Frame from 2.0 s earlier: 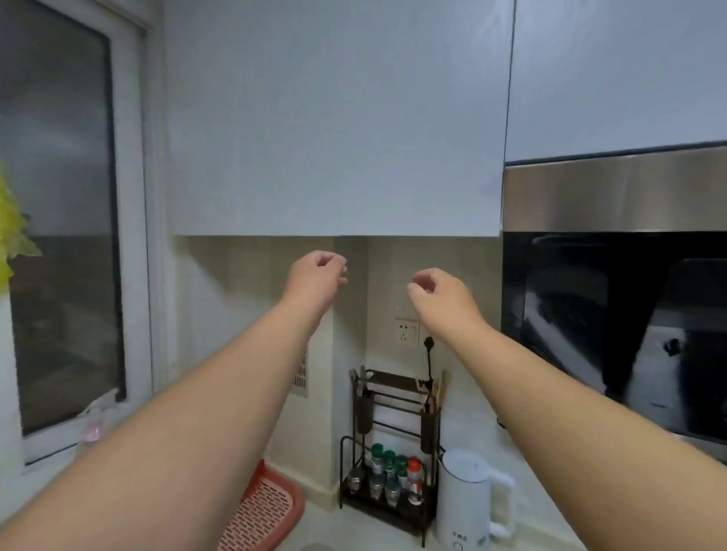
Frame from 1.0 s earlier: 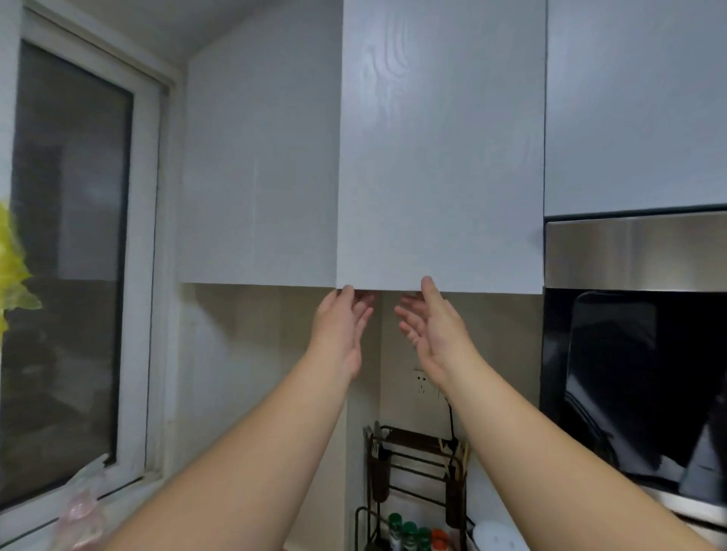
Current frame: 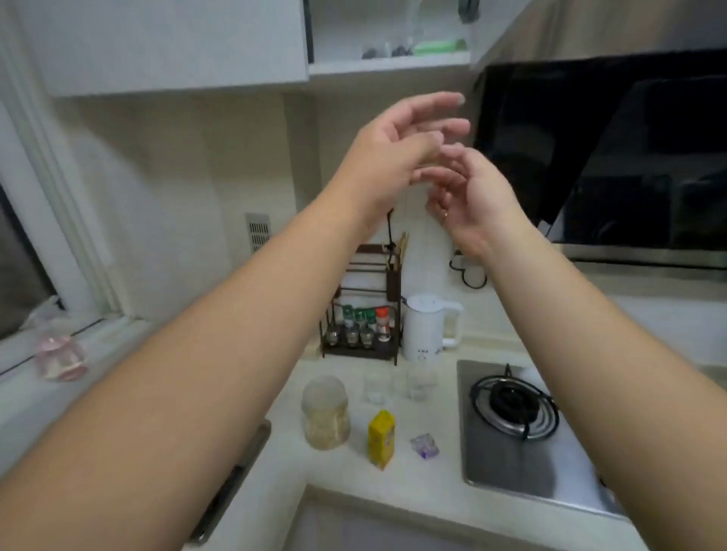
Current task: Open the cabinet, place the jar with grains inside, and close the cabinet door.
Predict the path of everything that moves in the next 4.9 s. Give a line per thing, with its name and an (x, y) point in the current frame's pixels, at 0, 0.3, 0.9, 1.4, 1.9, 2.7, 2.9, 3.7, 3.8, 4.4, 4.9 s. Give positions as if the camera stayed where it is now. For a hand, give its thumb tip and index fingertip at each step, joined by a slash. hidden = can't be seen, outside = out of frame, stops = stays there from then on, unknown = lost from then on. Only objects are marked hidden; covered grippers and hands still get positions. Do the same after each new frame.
white wood-grain cabinet door: (498, 25) (498, 25) (498, 25) (498, 25) (498, 25) (498, 25) (498, 25) outside outside outside hidden
clear jar of grains: (326, 414) (326, 414) (319, 397) (307, 151) outside (365, 4) outside hidden hidden hidden hidden
left hand: (432, 146)/(451, 107) (330, 373)/(338, 349) (330, 422)/(317, 396) (321, 201)/(306, 137) outside (356, 62)/(358, 21) (396, 98)/(408, 67) (339, 65)/(363, 108) (339, 71)/(364, 116) (356, 94)/(365, 134) (569, 375)/(565, 367)
right hand: (447, 154)/(428, 152) (348, 381)/(347, 374) (329, 423)/(327, 384) (320, 204)/(328, 147) (381, 4)/outside (384, 48)/(378, 9) (471, 87)/(447, 81) (376, 70)/(360, 95) (374, 73)/(359, 98) (396, 99)/(384, 117) (605, 386)/(615, 381)

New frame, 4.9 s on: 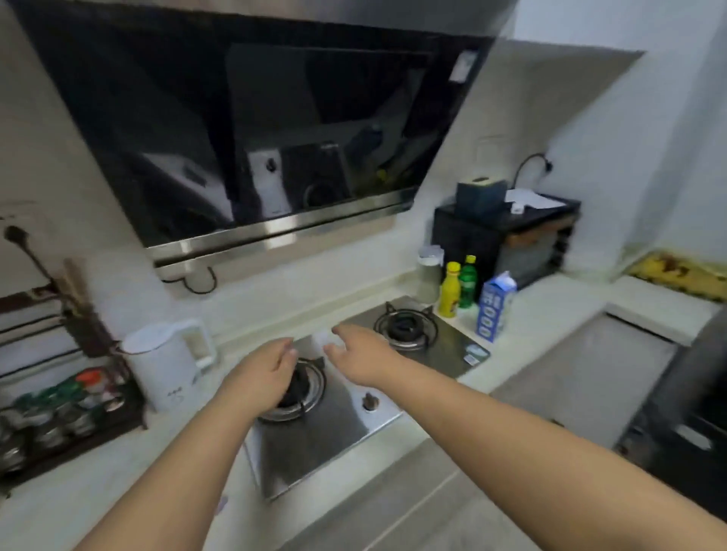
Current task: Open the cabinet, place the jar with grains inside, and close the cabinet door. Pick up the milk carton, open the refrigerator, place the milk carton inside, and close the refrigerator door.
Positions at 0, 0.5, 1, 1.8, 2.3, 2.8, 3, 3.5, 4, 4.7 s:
blue and white milk carton: (495, 307) (495, 307) (502, 303) (557, 300) (549, 290) stops
left hand: (294, 350)/(294, 341) (500, 318)/(490, 293) (509, 302)/(499, 278) (562, 289)/(553, 267) outside outside outside outside outside outside
right hand: (324, 344)/(334, 331) (511, 316)/(515, 302) (511, 293)/(517, 268) (569, 284)/(580, 262) outside outside outside outside outside outside

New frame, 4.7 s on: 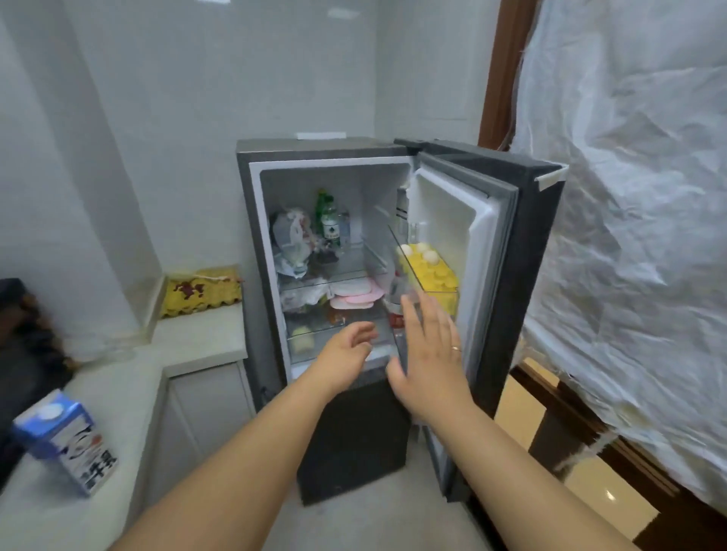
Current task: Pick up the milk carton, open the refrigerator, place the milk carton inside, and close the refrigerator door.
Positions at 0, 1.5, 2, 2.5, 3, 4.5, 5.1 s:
blue and white milk carton: (68, 443) (217, 341) (332, 239) (348, 220) (343, 218) (355, 231) (355, 231)
dark gray refrigerator door: (483, 307) (483, 307) (483, 307) (483, 307) (483, 307) (458, 284) (407, 282)
left hand: (366, 347)/(375, 327) (220, 325)/(201, 315) (333, 245)/(327, 230) (348, 223)/(347, 205) (335, 225)/(337, 220) (417, 418)/(411, 405) (348, 400)/(341, 386)
right hand: (393, 357)/(410, 294) (209, 334)/(228, 293) (329, 249)/(347, 223) (345, 221)/(351, 207) (338, 236)/(355, 222) (453, 470)/(454, 438) (379, 468)/(385, 450)

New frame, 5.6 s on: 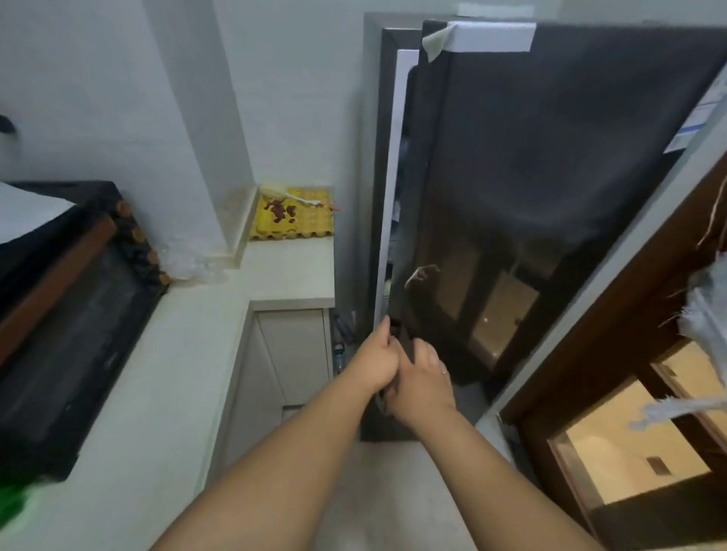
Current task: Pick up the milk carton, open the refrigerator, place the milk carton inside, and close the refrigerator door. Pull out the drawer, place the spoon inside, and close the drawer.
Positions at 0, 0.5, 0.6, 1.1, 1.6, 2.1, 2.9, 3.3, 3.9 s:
dark gray refrigerator door: (528, 199) (492, 168) (473, 184) (473, 184) hidden hidden hidden hidden hidden
white pull-out drawer with wire rack: hidden hidden hidden outside outside outside outside (314, 549) outside
left hand: (396, 339)/(388, 312) (381, 269)/(373, 268) (369, 287)/(363, 284) (268, 487)/(230, 505) outside outside outside outside outside
right hand: (391, 382)/(399, 333) (376, 314)/(384, 270) (377, 316)/(382, 271) (308, 454)/(278, 423) (250, 542)/(200, 529) (257, 534)/(203, 520) (344, 515)/(291, 513) (381, 506)/(329, 508) outside

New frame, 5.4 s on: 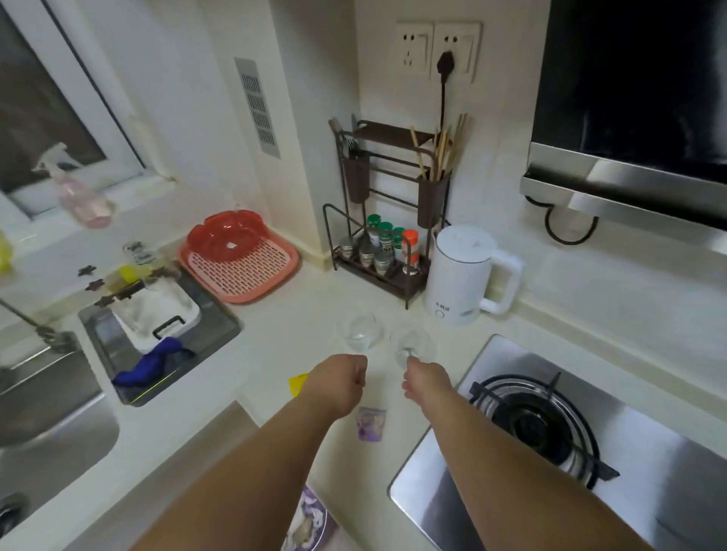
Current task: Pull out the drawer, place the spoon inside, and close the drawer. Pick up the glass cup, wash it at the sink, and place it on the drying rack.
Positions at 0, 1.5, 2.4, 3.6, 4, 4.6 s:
metal spoon: (409, 354) outside outside hidden hidden hidden
left hand: (350, 384)/(360, 384) outside outside outside outside outside

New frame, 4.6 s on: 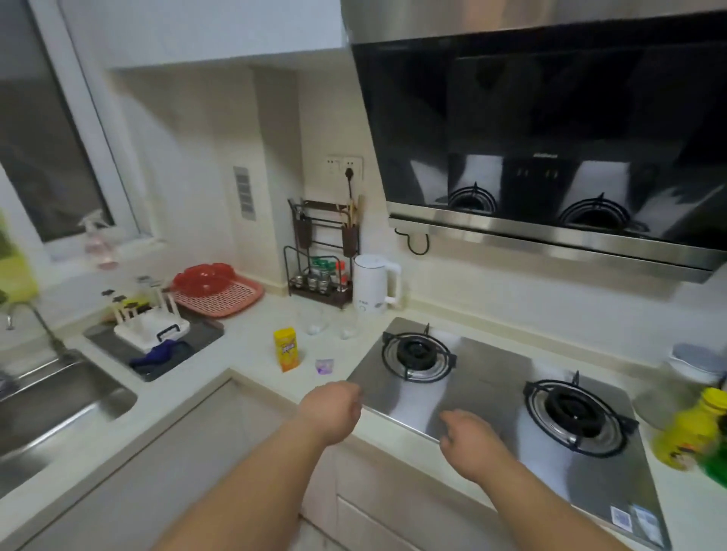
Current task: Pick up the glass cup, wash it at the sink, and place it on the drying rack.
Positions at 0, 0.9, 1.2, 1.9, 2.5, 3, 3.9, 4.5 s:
clear glass cup: (315, 319) (310, 317) (308, 322) (197, 285) (165, 299) stops
clear glass cup: (346, 325) (346, 325) (346, 325) hidden hidden hidden (341, 327) (218, 301)
left hand: (355, 403)/(355, 401) (303, 313)/(300, 300) (307, 316)/(302, 308) (178, 277)/(192, 291) (154, 305)/(186, 308) (175, 307)/(192, 313) (330, 327)/(335, 318) (209, 292)/(209, 299)
right hand: (445, 437)/(439, 419) (312, 336)/(323, 326) (309, 332)/(306, 331) (191, 281)/(200, 273) (156, 298)/(159, 284) (175, 289)/(179, 280) (343, 328)/(348, 314) (204, 298)/(211, 284)

